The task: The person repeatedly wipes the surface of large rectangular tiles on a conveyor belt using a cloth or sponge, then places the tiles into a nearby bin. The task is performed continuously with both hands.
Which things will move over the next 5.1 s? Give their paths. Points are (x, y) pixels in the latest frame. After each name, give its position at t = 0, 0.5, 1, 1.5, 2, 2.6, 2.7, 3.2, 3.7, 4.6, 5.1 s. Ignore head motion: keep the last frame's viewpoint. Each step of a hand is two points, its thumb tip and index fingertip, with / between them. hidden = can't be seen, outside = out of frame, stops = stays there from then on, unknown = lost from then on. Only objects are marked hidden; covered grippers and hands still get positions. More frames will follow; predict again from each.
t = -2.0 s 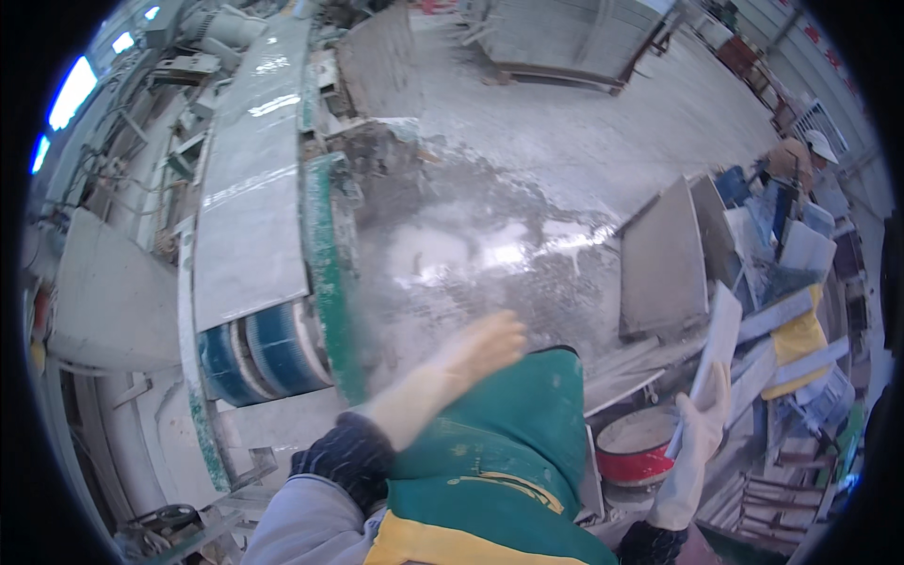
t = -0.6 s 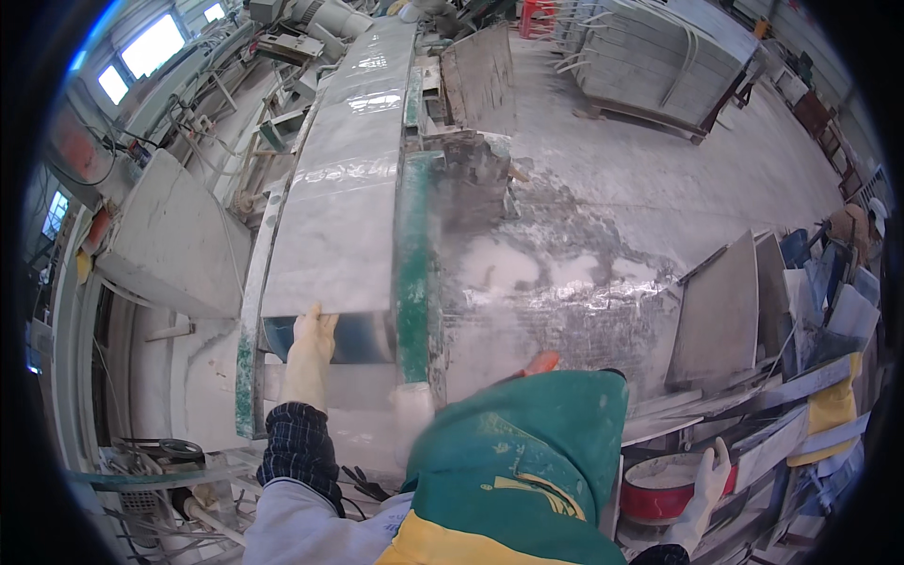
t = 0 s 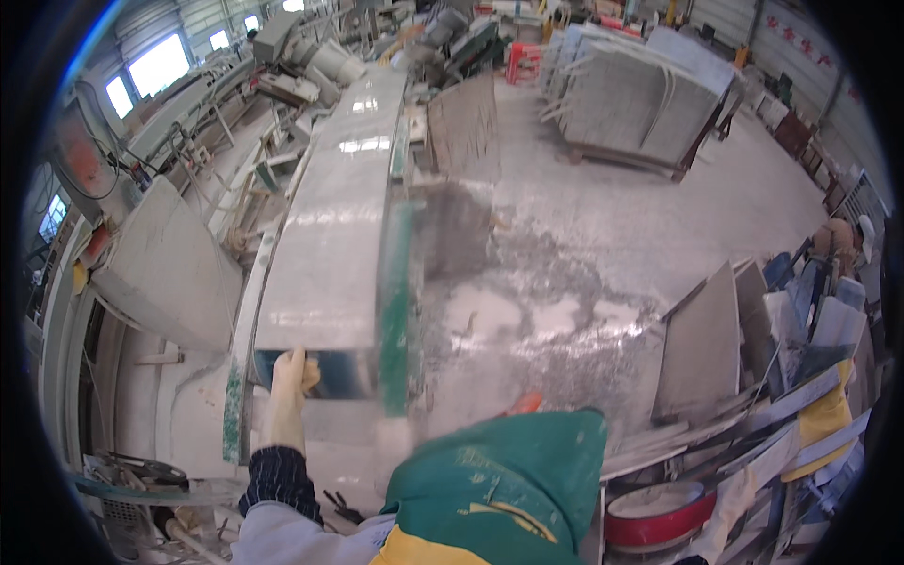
narrow grey marble tile: (316, 329) (323, 308) stops
narrow grey marble tile: (759, 469) (754, 472) (751, 473) (750, 477) (749, 474) (758, 469) (761, 464) (625, 321) (327, 368) (315, 350) (312, 347)
left hand: (296, 344)/(309, 352) (427, 336)/(426, 314) (424, 344)/(424, 327) (426, 344)/(426, 328) (425, 344)/(426, 331) (430, 344)/(432, 330) (430, 345)/(431, 330) (519, 363)/(523, 349) (316, 380)/(308, 373) (301, 360)/(293, 354) (295, 354)/(290, 348)
right hand: (739, 475)/(748, 467) (730, 499)/(737, 501) (723, 506)/(732, 506) (717, 512)/(726, 511) (711, 517)/(721, 516) (705, 495)/(732, 497) (734, 490)/(744, 494) (619, 405)/(642, 354) (592, 387)/(596, 363) (720, 494)/(732, 491) (710, 499)/(724, 496)

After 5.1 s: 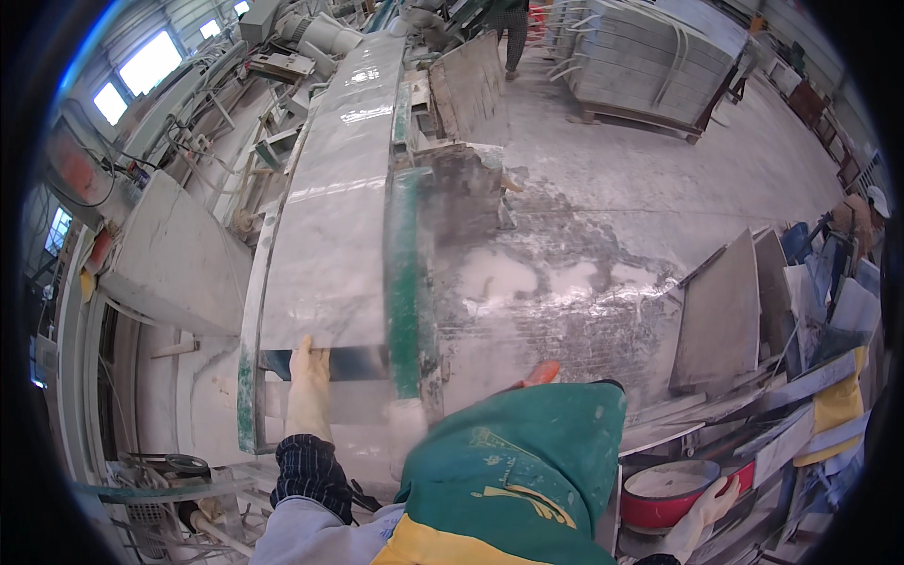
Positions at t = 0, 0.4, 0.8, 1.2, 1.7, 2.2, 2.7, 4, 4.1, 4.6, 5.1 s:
narrow grey marble tile: (322, 326) (323, 324) (323, 320) hidden hidden hidden hidden hidden (324, 289) stops
narrow grey marble tile: (784, 445) (784, 445) (784, 445) (797, 451) (797, 458) (797, 458) (798, 461) (786, 463) (786, 456) (775, 457) (760, 464)
left hand: (305, 335)/(300, 329) (304, 336)/(306, 336) (301, 334)/(302, 336) (357, 291)/(348, 280) (423, 292)/(416, 261) (415, 290)/(410, 265) (417, 288)/(412, 267) (412, 285)/(407, 268) (411, 296)/(408, 274) (424, 299)/(419, 276) (436, 303)/(428, 277)
right hand: (725, 479)/(738, 477) (731, 475)/(745, 472) (753, 451)/(764, 453) (734, 456)/(750, 456) (743, 455)/(738, 462) (736, 453)/(749, 454) (731, 455)/(746, 456) (744, 452)/(758, 452) (749, 452)/(761, 452) (736, 464)/(750, 466) (709, 479)/(735, 489)

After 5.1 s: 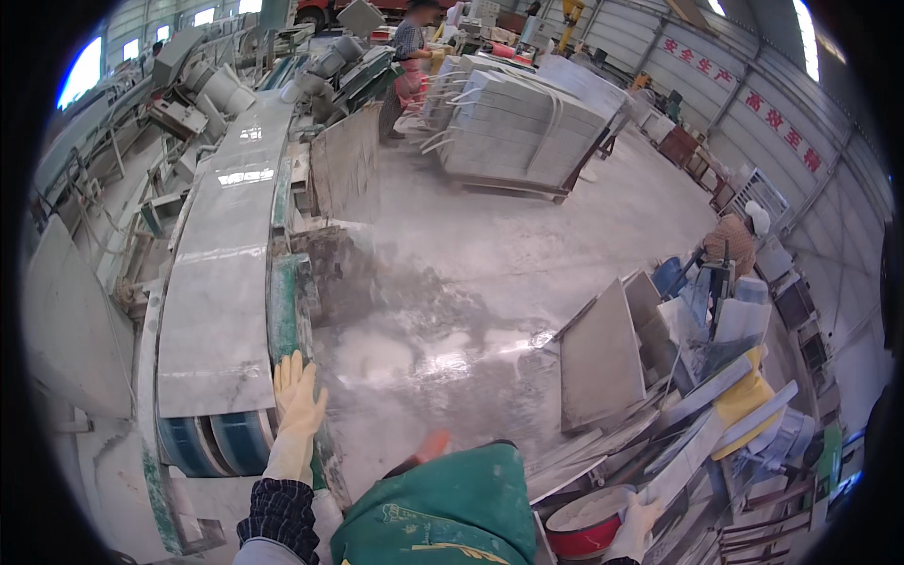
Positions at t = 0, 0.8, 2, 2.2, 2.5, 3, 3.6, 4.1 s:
narrow grey marble tile: (675, 473) (399, 377) (213, 421) (214, 420) (213, 419) (214, 416) stops
left hand: (322, 392)/(311, 366) (388, 424)/(392, 407) (203, 428)/(207, 427) (201, 427)/(207, 426) (201, 425)/(207, 424) (202, 421)/(209, 423) (202, 420)/(216, 434) (218, 398)/(198, 377)
right hand: (629, 498)/(660, 497) (475, 454)/(471, 394) (610, 451)/(616, 436) (610, 455)/(617, 440) (608, 455)/(615, 440) (612, 450)/(620, 432) (597, 465)/(601, 454) (674, 465)/(685, 462)

